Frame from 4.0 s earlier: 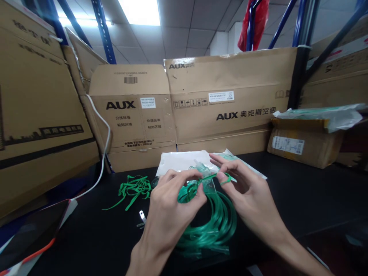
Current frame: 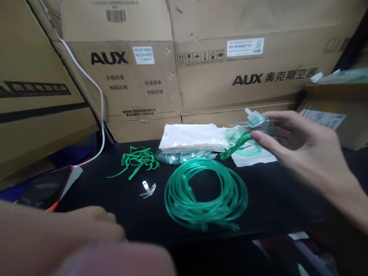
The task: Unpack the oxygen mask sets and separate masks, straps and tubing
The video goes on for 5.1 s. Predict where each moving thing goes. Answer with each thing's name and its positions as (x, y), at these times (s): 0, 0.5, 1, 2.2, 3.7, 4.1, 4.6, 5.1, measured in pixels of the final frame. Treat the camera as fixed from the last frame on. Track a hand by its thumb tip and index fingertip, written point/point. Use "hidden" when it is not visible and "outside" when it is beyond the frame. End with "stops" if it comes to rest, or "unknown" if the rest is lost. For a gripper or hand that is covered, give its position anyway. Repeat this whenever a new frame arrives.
clear oxygen mask with green strap: (255, 130) (261, 131) (268, 125) (254, 174) (250, 168) (248, 169) (243, 173) (244, 171)
coiled green oxygen tube: (206, 189) (211, 191) (209, 177) (213, 190) (214, 193) stops
right hand: (252, 135)/(257, 122) (256, 134)/(258, 122) (262, 129)/(266, 115) (250, 187)/(236, 161) (235, 177)/(223, 154) (232, 179)/(221, 156) (234, 174)/(221, 158) (233, 181)/(222, 159)

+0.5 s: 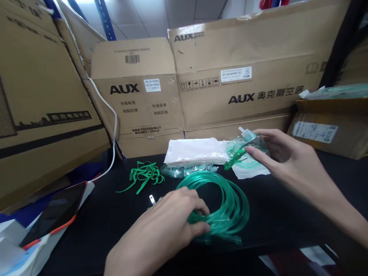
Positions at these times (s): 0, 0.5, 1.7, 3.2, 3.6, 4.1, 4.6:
clear oxygen mask with green strap: (251, 146) (256, 141) (247, 184) (244, 179) (242, 180) (240, 184) (240, 182)
coiled green oxygen tube: (212, 201) (208, 187) (212, 199) (213, 202) stops
left hand: (207, 229)/(207, 218) (196, 185)/(193, 184) (214, 195)/(210, 191) (215, 179)/(219, 178) (216, 179)/(218, 179) (215, 181)/(216, 181) (214, 180)/(213, 196)
right hand: (246, 149)/(248, 138) (250, 144)/(254, 132) (245, 196)/(232, 173) (231, 187)/(221, 167) (229, 189)/(219, 168) (231, 184)/(219, 170) (230, 191)/(220, 171)

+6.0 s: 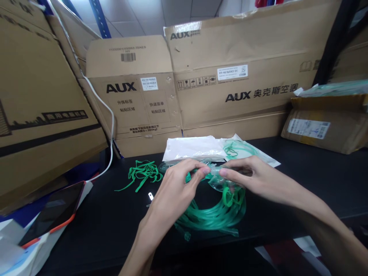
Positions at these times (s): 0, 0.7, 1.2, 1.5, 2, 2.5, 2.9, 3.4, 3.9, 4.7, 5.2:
right hand: (219, 175)/(221, 185) (224, 174)/(228, 188) (223, 176)/(225, 185) (223, 177)/(225, 185) (221, 176)/(221, 177) (218, 175)/(221, 183) (220, 174)/(236, 191) (223, 179)/(230, 189) (222, 179)/(228, 187) (221, 177)/(221, 178) (222, 180)/(220, 175)

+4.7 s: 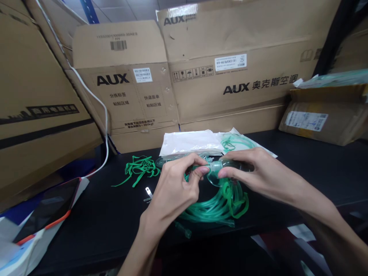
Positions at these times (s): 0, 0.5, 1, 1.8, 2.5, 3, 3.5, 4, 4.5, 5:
clear oxygen mask with green strap: (223, 170) (224, 170) (224, 175) (226, 176) (219, 173) (235, 172) (242, 181) (250, 191) (232, 169) (238, 152)
coiled green oxygen tube: (207, 195) (206, 194) (204, 195) (206, 196) (206, 195) (201, 189) (201, 191) (200, 186) (197, 166) (192, 153)
left hand: (203, 166)/(208, 171) (205, 170)/(209, 170) (206, 171)/(210, 168) (202, 169)/(208, 172) (200, 168)/(204, 173) (191, 164)/(193, 167) (190, 176)/(191, 169) (184, 166)/(183, 169) (177, 146)/(181, 149) (172, 137)/(176, 142)
right hand: (217, 171)/(217, 171) (218, 173)/(216, 169) (219, 172)/(223, 181) (217, 172)/(225, 185) (213, 172)/(216, 177) (231, 187)/(217, 165) unknown

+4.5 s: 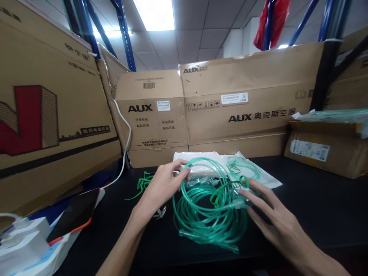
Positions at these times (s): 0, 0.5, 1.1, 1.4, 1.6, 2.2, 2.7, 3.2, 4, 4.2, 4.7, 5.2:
clear oxygen mask with green strap: (237, 192) (241, 176) (253, 183) (260, 186) (258, 187) (239, 174) (237, 172) (225, 184) (245, 169) (248, 171) (246, 171) (257, 146)
coiled green oxygen tube: (206, 186) (202, 174) (210, 193) (210, 192) (209, 192) (206, 149) (219, 155) (211, 175) (220, 183) (221, 182) (218, 181) (219, 161)
left hand: (189, 167)/(192, 169) (186, 159)/(188, 163) (204, 174)/(201, 169) (201, 176)/(198, 172) (202, 177)/(199, 172) (194, 135)/(198, 136) (198, 153)/(201, 149) (201, 171)/(198, 167) (205, 187)/(205, 197) (205, 185)/(205, 188) (204, 179)/(205, 174) (197, 164)/(198, 165)
right hand: (252, 205)/(239, 191) (251, 184)/(241, 172) unknown

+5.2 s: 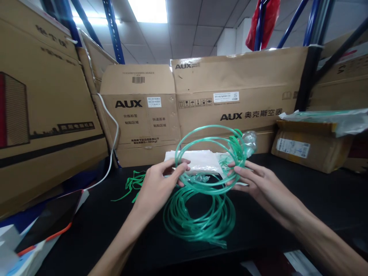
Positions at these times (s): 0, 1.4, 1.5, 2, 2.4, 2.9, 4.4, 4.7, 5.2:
clear oxygen mask with green strap: (246, 144) (260, 123) (260, 125) (262, 118) (253, 112) (253, 110) (240, 149) (237, 156) (233, 176)
coiled green oxygen tube: (209, 159) (215, 144) (214, 145) (219, 147) (216, 133) (216, 135) (213, 174) (210, 169) (209, 190)
left hand: (188, 163)/(189, 164) (184, 147)/(186, 147) (183, 148)/(184, 146) (184, 148)/(189, 147) (205, 173)/(208, 166) (197, 164)/(202, 163) (194, 172)/(195, 171) (188, 165)/(187, 165) (186, 161)/(190, 161)
right hand: (235, 166)/(227, 162) (249, 147)/(240, 143) (249, 148)/(240, 144) (247, 148)/(239, 140) (243, 137)/(236, 132) (246, 135)/(238, 130) (237, 158)/(231, 151) (235, 159)/(228, 147) (239, 169)/(231, 169)

